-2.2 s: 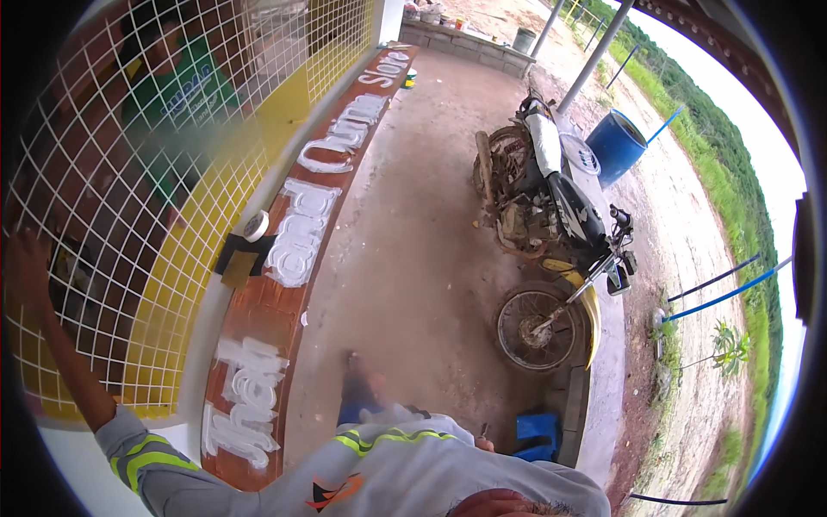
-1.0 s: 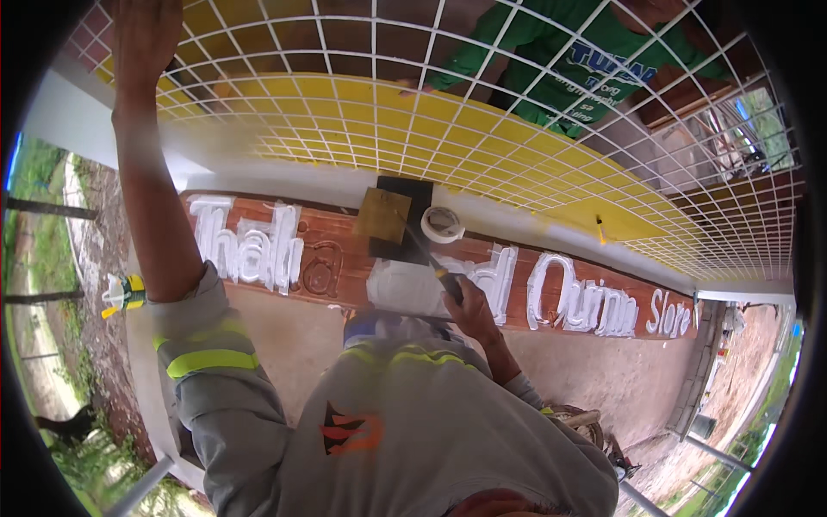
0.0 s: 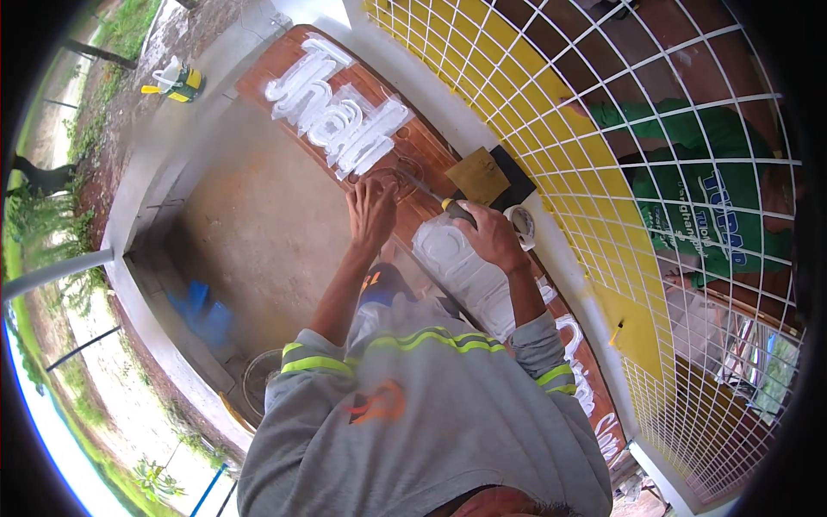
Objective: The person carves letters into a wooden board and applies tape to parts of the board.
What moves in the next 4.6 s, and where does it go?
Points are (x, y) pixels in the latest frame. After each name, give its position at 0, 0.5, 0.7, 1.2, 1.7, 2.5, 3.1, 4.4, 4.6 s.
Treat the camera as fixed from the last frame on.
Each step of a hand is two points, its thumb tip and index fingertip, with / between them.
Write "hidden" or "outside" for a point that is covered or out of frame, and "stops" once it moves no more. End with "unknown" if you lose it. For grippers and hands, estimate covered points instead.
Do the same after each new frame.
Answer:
chisel with black and yellow handle: (441, 200) (445, 198) (442, 197) (444, 199) (444, 196) (445, 194) (448, 193) (474, 222) (464, 237)
left hand: (390, 201)/(393, 177) (406, 205)/(402, 175) (404, 202)/(402, 172) (406, 207)/(406, 178) (404, 208)/(403, 177) (407, 208)/(402, 175) (408, 209)/(405, 175) (407, 186)/(408, 174) (392, 223)/(396, 206)
right hand: (458, 222)/(465, 204) (466, 214)/(470, 201) (464, 215)/(468, 202) (468, 214)/(469, 202) (467, 211)/(469, 199) (468, 210)/(470, 199) (472, 206)/(473, 194) (480, 256)/(483, 247) (466, 271)/(470, 262)

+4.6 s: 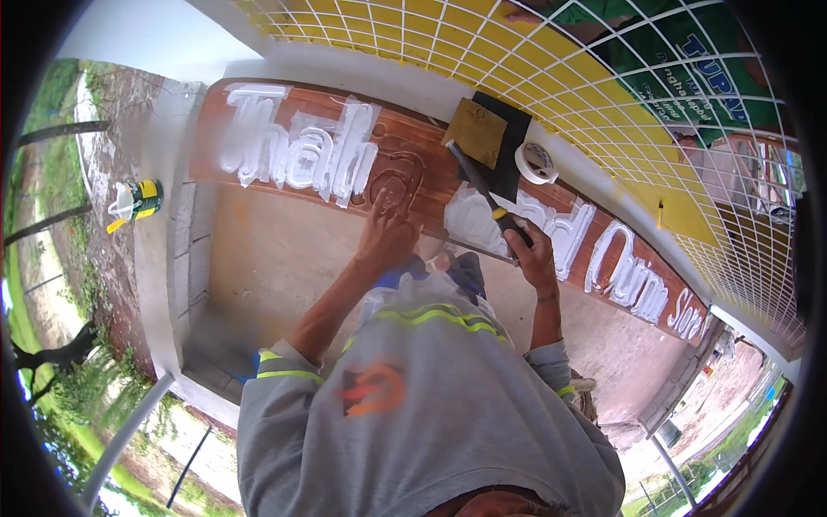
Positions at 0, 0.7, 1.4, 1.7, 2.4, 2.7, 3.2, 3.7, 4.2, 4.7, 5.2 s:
chisel with black and yellow handle: (490, 200) (435, 280) (397, 243) (417, 251) (432, 227) (434, 229) (429, 226) (427, 224) (429, 218) stops
left hand: (415, 221)/(410, 202) (397, 202)/(400, 190) (382, 225)/(401, 201) (389, 233)/(410, 206) (401, 223)/(398, 191) (397, 224)/(395, 192) (393, 217)/(390, 189) (392, 215)/(389, 188) (393, 215)/(388, 189) (396, 212)/(390, 188) (397, 213)/(395, 188)
right hand: (509, 233)/(506, 220) (432, 316)/(434, 306) (384, 276)/(400, 266) (403, 286)/(423, 276) (447, 258)/(452, 235) (448, 258)/(451, 237) (445, 256)/(446, 235) (440, 252)/(443, 230) (443, 243)/(444, 222) (450, 239)/(452, 219) (452, 249)/(452, 224)

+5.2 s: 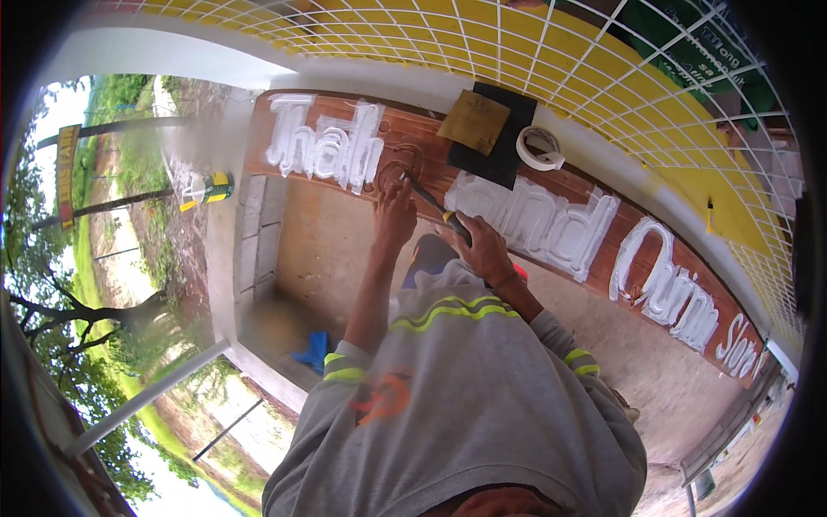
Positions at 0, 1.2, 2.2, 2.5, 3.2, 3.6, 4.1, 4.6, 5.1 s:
chisel with black and yellow handle: (441, 209) (439, 203) (443, 202) (434, 203) (460, 211) (459, 204) (450, 199) (447, 195) (447, 183)
left hand: (411, 202)/(409, 179) (413, 206)/(414, 178) (415, 202)/(415, 177) (404, 194)/(398, 174) (407, 163)/(405, 158) (419, 194)/(417, 186) (415, 201)/(414, 173) stops
right hand: (457, 237)/(460, 213) (455, 229)/(459, 207) (459, 226)/(464, 205) (449, 229)/(456, 207) (473, 242)/(482, 224) (473, 235)/(481, 214) (474, 226)/(473, 201) (470, 220)/(471, 199) (474, 204)/(470, 183)

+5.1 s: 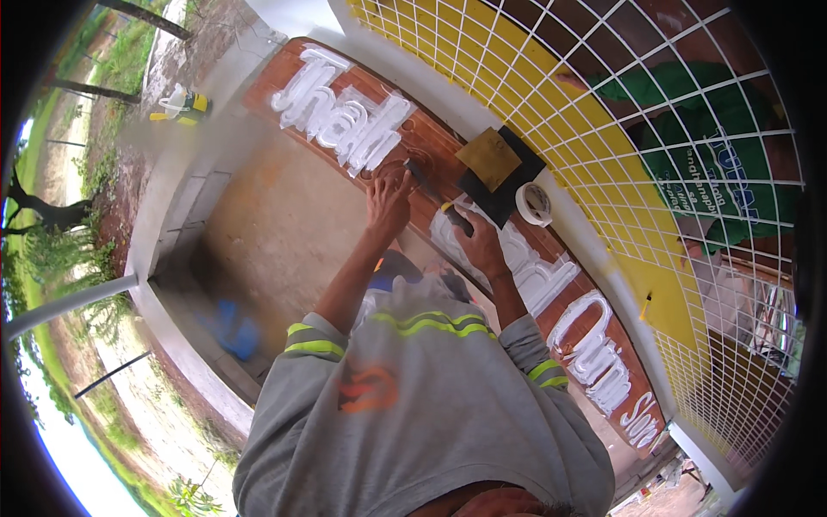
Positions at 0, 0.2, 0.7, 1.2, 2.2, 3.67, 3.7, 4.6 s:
chisel with black and yellow handle: (441, 202) (443, 203) (452, 208) (436, 220) (427, 217) (450, 223) stops
left hand: (402, 202)/(411, 174) (403, 202)/(412, 174) (406, 193)/(404, 163) (398, 199)/(406, 174) (399, 201)/(404, 172) (402, 209)/(404, 189) (398, 215)/(399, 195) (393, 191)/(393, 179)
right hand: (459, 230)/(461, 210) (462, 229)/(464, 207) (467, 236)/(472, 216) (450, 249)/(455, 230) (440, 246)/(442, 234) (456, 255)/(461, 248) (457, 256)/(462, 250) (459, 265)/(466, 249)

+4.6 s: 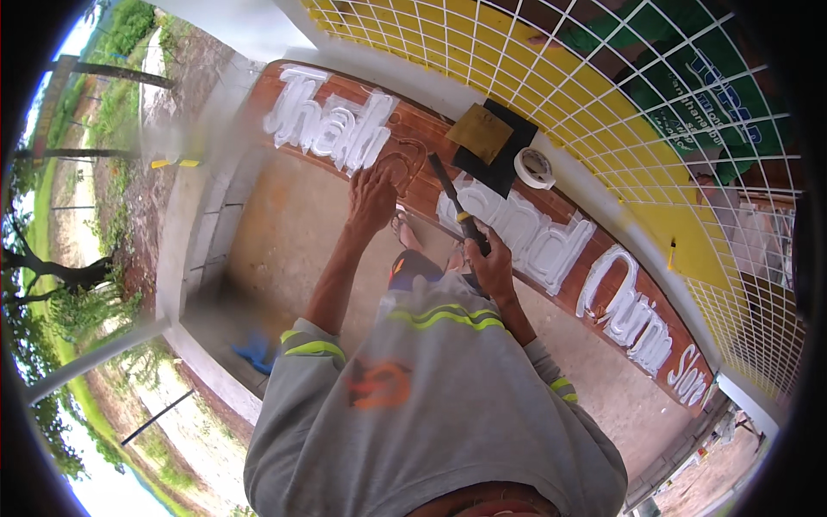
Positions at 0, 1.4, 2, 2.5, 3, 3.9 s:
chisel with black and yellow handle: (457, 207) (456, 216) (450, 222) (437, 216) (438, 219) (424, 215)
left hand: (394, 183)/(392, 172) (377, 189)/(379, 173) (375, 182)/(375, 176) (381, 194)/(377, 188) (380, 177)/(380, 174) (392, 212)/(389, 190)
right hand: (472, 242)/(476, 225) (471, 251)/(478, 230) (466, 255)/(471, 234) (456, 245)/(460, 224) (454, 250)/(459, 229) (445, 239)/(446, 220)

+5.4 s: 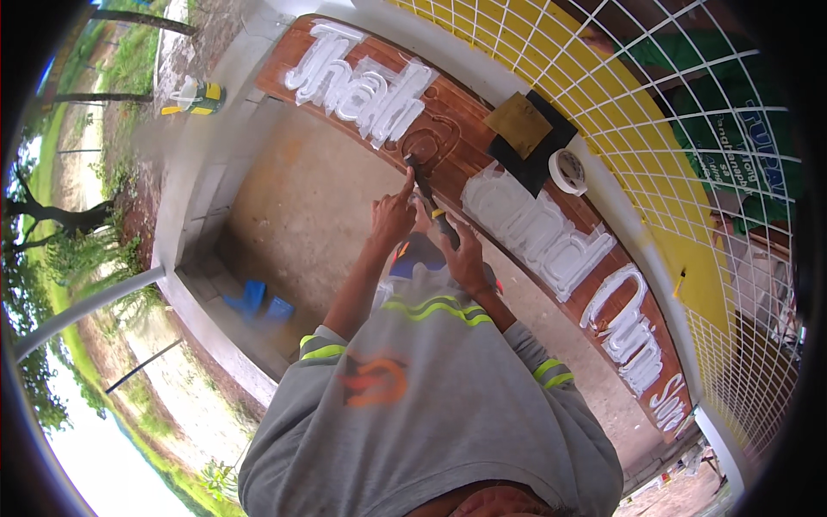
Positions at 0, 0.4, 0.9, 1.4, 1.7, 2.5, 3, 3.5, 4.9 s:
chisel with black and yellow handle: (433, 204) (429, 198) (422, 208) (424, 202) (420, 202) (410, 224) (441, 240) (443, 256) (463, 256)
left hand: (410, 204)/(410, 164) (408, 195)/(407, 160) (403, 166)/(399, 171) (403, 162)/(397, 170) (401, 162)/(395, 171) (402, 159)/(406, 138) (414, 199)/(425, 173) (402, 237)/(407, 217) (435, 201)/(441, 187)
right hand: (442, 235)/(449, 213) (438, 228)/(448, 207) (428, 235)/(440, 219) (432, 233)/(440, 218) (425, 231)/(434, 216) (397, 253)/(412, 242) (421, 267)/(436, 261) (416, 284)/(431, 279) (434, 283)/(443, 283)

